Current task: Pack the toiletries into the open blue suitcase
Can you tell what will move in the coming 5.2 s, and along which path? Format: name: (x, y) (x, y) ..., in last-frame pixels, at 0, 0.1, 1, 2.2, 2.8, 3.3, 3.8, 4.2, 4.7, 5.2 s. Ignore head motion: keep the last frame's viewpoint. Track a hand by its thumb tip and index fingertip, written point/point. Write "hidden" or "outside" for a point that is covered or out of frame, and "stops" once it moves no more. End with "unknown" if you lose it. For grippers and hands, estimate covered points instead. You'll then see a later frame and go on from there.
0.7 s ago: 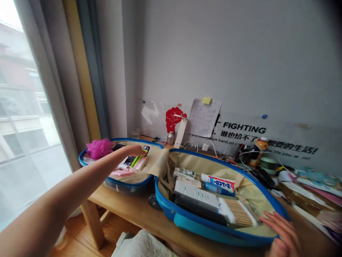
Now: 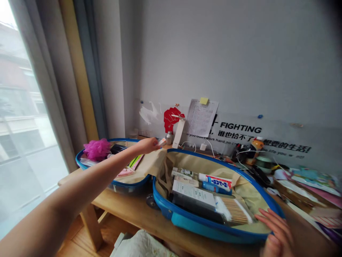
small white and orange box: (161, 142) (177, 146) (185, 167) stops
green comb: (133, 161) (133, 161) (133, 161) hidden (186, 165) (191, 187) stops
packaged toothbrush with green top: (138, 161) (138, 161) (138, 161) (138, 161) (138, 161) (138, 161) (138, 161) (138, 161) (138, 157) (146, 151)
left hand: (159, 150)/(157, 147) (172, 151)/(170, 147) (184, 170)/(184, 166) unknown

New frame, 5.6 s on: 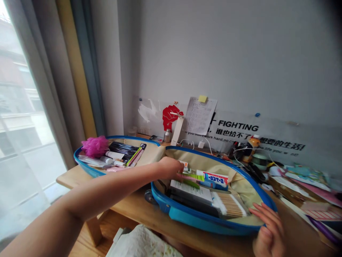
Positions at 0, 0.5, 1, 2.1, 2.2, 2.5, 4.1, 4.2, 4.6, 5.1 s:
packaged toothbrush with green top: (190, 176) (193, 187) (193, 188) (197, 189) (197, 189) (198, 188) (190, 187) stops
packaged toothbrush with green top: (135, 156) (135, 156) (135, 156) (135, 156) (135, 156) (135, 156) (137, 155) (141, 154) (162, 148) (192, 193)
left hand: (180, 182)/(179, 172) (184, 190)/(183, 180) (186, 189)/(182, 175) (192, 190)/(190, 184) (194, 190)/(189, 184) (195, 183)/(193, 175) (136, 161)/(135, 159) unknown

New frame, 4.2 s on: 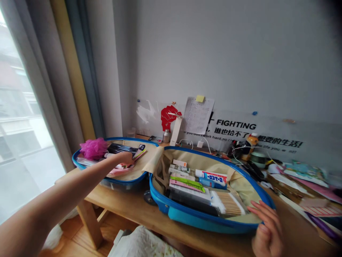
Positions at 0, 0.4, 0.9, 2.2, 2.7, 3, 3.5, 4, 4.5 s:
packaged toothbrush with green top: (140, 155) (160, 148) (191, 192) (188, 191) (188, 191) (188, 191) (188, 191) hidden hidden
round pink sponge: (116, 171) (116, 171) (116, 171) (116, 171) (115, 170) (122, 164) (168, 167) (185, 188) (183, 188)

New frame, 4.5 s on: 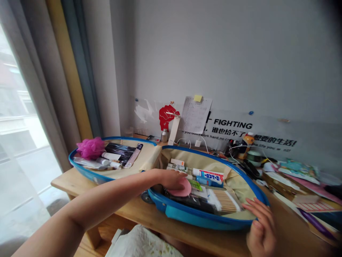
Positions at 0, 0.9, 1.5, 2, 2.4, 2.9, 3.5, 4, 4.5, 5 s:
small clear bottle: (115, 165) (115, 165) (115, 165) (115, 165) (115, 165) (118, 164) (125, 162) (136, 152) (182, 155) (197, 170)
left hand: (184, 189)/(186, 174) (183, 193)/(192, 183) (186, 181)/(191, 170) (122, 152)/(124, 152) (119, 162)/(117, 161) (117, 168)/(119, 167) (127, 168)/(127, 164) (141, 160)/(135, 161) (186, 157)/(182, 157) (195, 172)/(197, 172)

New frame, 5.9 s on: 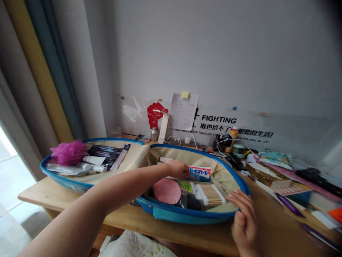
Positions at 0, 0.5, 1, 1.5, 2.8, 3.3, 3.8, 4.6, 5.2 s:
small clear bottle: (186, 173) (183, 163) (184, 167) (183, 173) (183, 173) (184, 169) (185, 165) (184, 164) (187, 163)
left hand: (186, 177)/(186, 176) (189, 162)/(186, 161) (185, 165)/(187, 166) (186, 176)/(184, 173) (184, 176)/(182, 172) unknown

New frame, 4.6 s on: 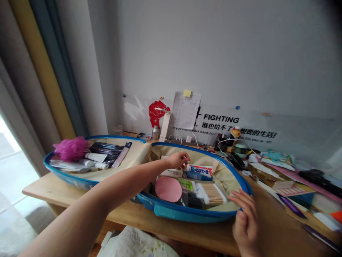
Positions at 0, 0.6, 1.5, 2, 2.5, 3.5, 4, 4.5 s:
left hand: (188, 160)/(190, 161) (188, 170)/(192, 161) (192, 161)/(191, 163) (191, 159)/(191, 155) (188, 170)/(190, 169) (186, 150)/(185, 155) (105, 148)/(103, 150) (99, 154)/(97, 152)

